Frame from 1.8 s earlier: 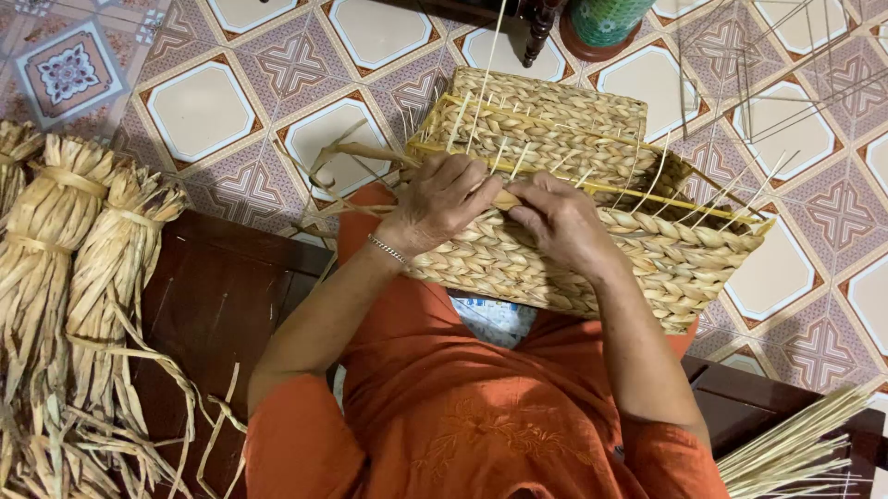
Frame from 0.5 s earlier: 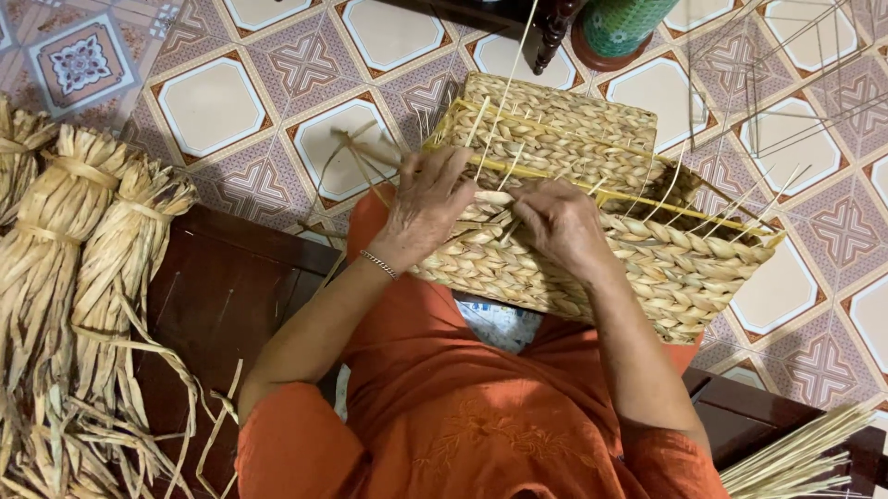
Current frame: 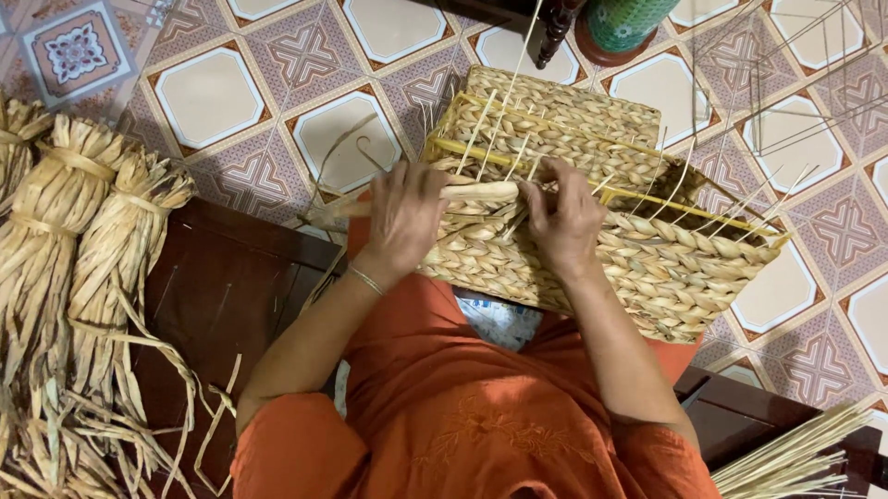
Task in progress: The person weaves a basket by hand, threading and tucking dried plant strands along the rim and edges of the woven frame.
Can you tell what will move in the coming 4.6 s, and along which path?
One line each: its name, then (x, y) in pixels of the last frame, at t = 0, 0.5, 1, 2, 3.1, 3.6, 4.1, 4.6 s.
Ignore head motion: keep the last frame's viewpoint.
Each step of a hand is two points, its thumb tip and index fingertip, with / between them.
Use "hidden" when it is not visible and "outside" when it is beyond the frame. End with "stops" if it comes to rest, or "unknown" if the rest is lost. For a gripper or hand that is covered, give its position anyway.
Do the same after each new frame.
woven basket with yellow wire rim: (597, 230) (595, 229) (596, 229) (594, 229) (573, 242) (554, 240) (543, 241) (544, 236)
long dried plant strand: (322, 284) (322, 284) (322, 284) (322, 284) (322, 284) (230, 366) (127, 442) (169, 423)
left hand: (450, 198)/(436, 181) (483, 212)/(484, 207) (473, 206)/(490, 186) (503, 222)/(504, 216) (289, 288)/(286, 284) (330, 271)/(328, 268) (314, 330)/(304, 315) (338, 297)/(330, 297)
right hand: (526, 177)/(547, 165) (510, 215)/(504, 193) (515, 194)/(514, 186) (509, 183)/(510, 183) (522, 195)/(520, 191) (527, 195)/(524, 192) stops

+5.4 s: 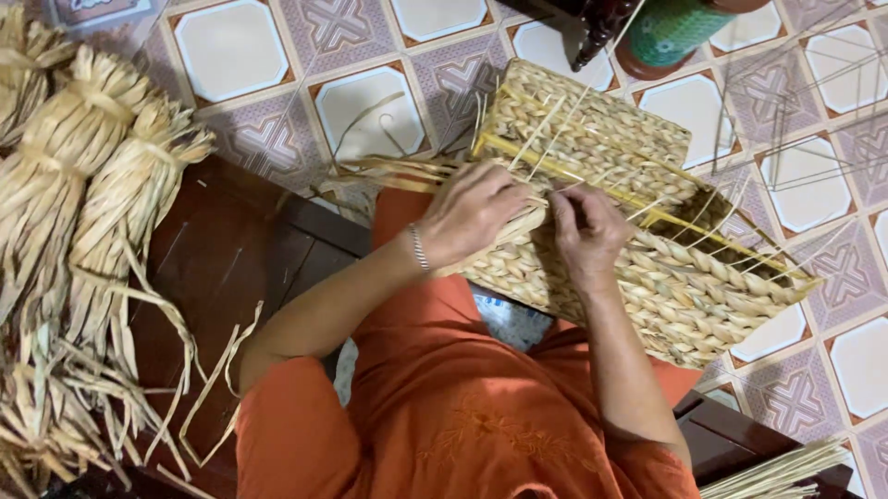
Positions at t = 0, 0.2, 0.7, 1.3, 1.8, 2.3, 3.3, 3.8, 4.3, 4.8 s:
long dried plant strand: (416, 177) (427, 164) (440, 165) hidden hidden hidden hidden hidden hidden hidden
left hand: (522, 205)/(528, 190) (537, 206)/(547, 191) (539, 199)/(544, 195) (481, 240)/(483, 222) (531, 163)/(543, 144) (547, 163)/(550, 168) (510, 181)/(525, 142) (474, 186)/(479, 180) (494, 217)/(491, 192) (517, 200)/(521, 195)
right hand: (556, 193)/(563, 189) (564, 194)/(569, 193) (554, 213)/(560, 211) (565, 178)/(559, 178) (543, 191)/(548, 187) (556, 194)/(551, 193) (549, 193)/(538, 196) (546, 179)/(550, 184) (542, 181)/(531, 171) (532, 183)/(538, 185)

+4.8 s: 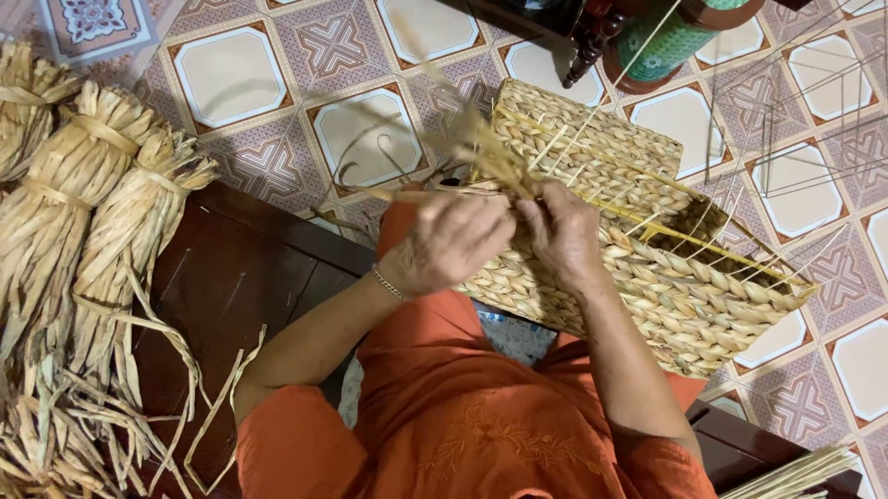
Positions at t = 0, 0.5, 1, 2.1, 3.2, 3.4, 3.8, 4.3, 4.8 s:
left hand: (503, 216)/(507, 212) (508, 186)/(506, 185) (505, 186)/(501, 178) (471, 194)/(484, 186) (464, 201)/(452, 208) (472, 185)/(463, 176) (480, 240)/(481, 199) (486, 179)/(488, 166) (483, 193)/(486, 182)
right hand: (518, 198)/(524, 200) (528, 206)/(536, 201) (535, 208)/(545, 209) (513, 180)/(518, 190) (519, 187)/(519, 205) (524, 177)/(532, 193) (515, 185)/(503, 178) (500, 190)/(507, 192) (502, 195)/(503, 184)

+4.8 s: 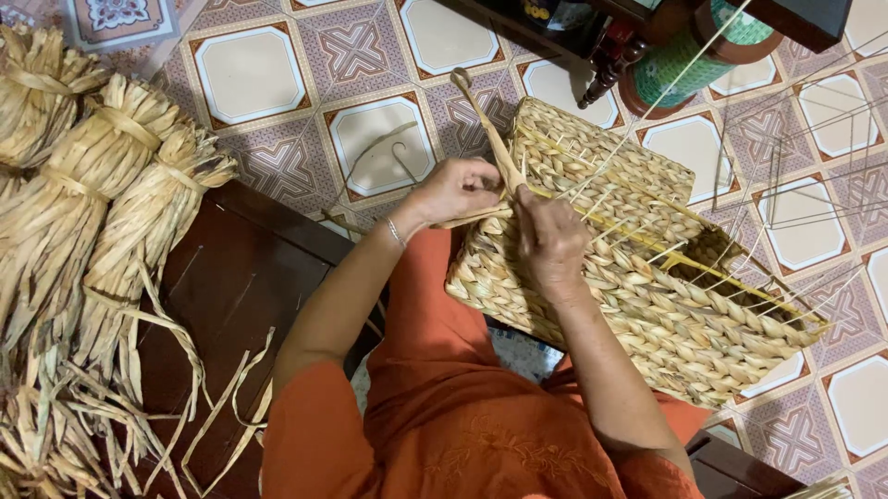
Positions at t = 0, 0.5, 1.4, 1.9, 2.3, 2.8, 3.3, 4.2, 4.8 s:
woven basket with yellow wire rim: (638, 280) (641, 278) (641, 272) (633, 275) (656, 271) (694, 284) (646, 277) (588, 260) (573, 258)
curled dried plant strand: (239, 381) (239, 381) (239, 381) (239, 381) (239, 381) (239, 381) (239, 381) (239, 381) (236, 343)
left hand: (499, 199)/(503, 188) (504, 197)/(516, 190) (504, 179)/(511, 163) (482, 168)/(487, 162) (467, 165)/(501, 173) (467, 174)/(504, 188) (480, 184)/(499, 192) (220, 316)/(230, 308) (253, 307)/(248, 300)
right hand: (520, 202)/(522, 191) (495, 220)/(522, 188) (722, 310)/(717, 309) (738, 351)/(748, 346) (786, 339)/(781, 331) (731, 305)/(730, 305) (552, 229)/(557, 223) (591, 230)/(596, 226) (569, 222)/(575, 217)

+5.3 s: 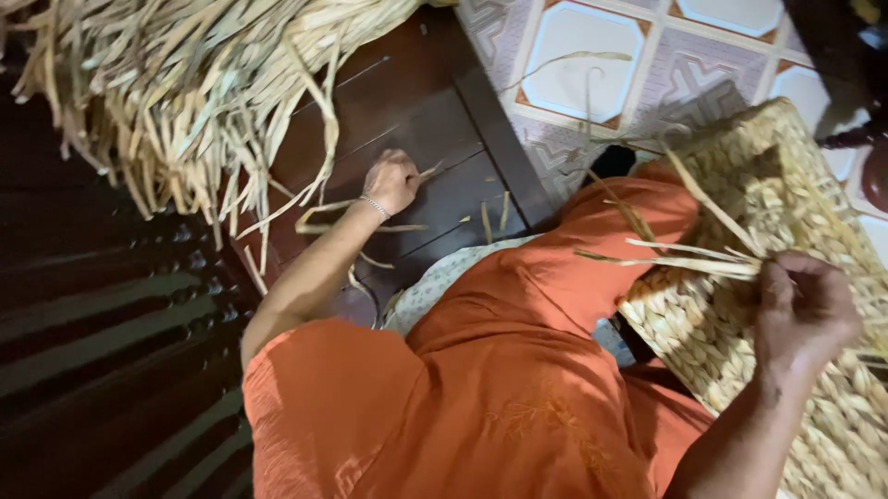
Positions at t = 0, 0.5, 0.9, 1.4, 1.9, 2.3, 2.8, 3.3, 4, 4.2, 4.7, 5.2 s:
woven basket with yellow wire rim: (770, 305) (883, 388) outside outside outside outside outside outside outside outside outside outside
curled dried plant strand: (347, 205) (622, 269) (636, 309) (623, 295) (639, 307) (651, 235) (671, 184) (725, 218) (732, 204) (764, 230) hidden hidden
left hand: (415, 182)/(412, 179) (674, 232)/(686, 222) (761, 284)/(773, 278) (771, 259)/(781, 262) (771, 283)/(765, 266) (721, 304)/(763, 258) (713, 254)/(712, 254) (752, 207)/(719, 191) (759, 121)/(775, 80) (673, 110)/(666, 12) (785, 278)/(761, 249) (816, 326)/(818, 275)
right hand: (774, 273)/(780, 272) (780, 287)/(789, 279) (776, 295)/(780, 283) (796, 291)/(809, 290) (799, 284)/(801, 283) (792, 283)/(806, 283) (782, 285)/(797, 287) (776, 271)/(787, 278) (780, 267)/(776, 278) (860, 309)/(869, 319) outside outside

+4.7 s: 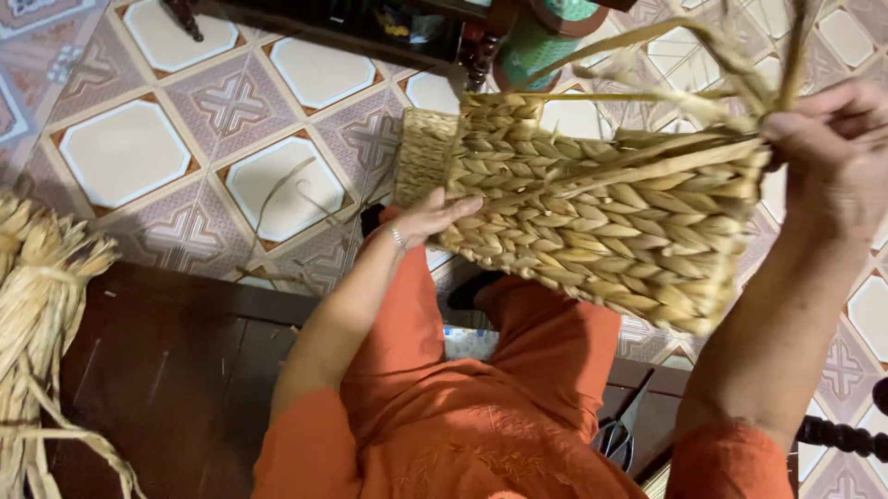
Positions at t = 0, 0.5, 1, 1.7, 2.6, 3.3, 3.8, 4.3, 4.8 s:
woven basket with yellow wire rim: (604, 201) (594, 205) (550, 216) (551, 212) (546, 209) (548, 219) (533, 215) (543, 210) (543, 212)
left hand: (479, 205)/(468, 194) (469, 241)/(457, 205) (440, 262)/(429, 220) (582, 368)/(603, 353) (638, 236)/(637, 240) (588, 233)/(611, 207) (569, 248)/(570, 253) (547, 279)/(546, 240) (579, 259)/(584, 260)
right hand: (784, 137)/(800, 139) (805, 208)/(820, 219) (687, 233)/(698, 217) (670, 240)/(686, 224) (668, 242)/(672, 218) (640, 260)/(659, 238) (647, 231)/(648, 236) (654, 215)/(678, 222) (660, 247)/(664, 230)

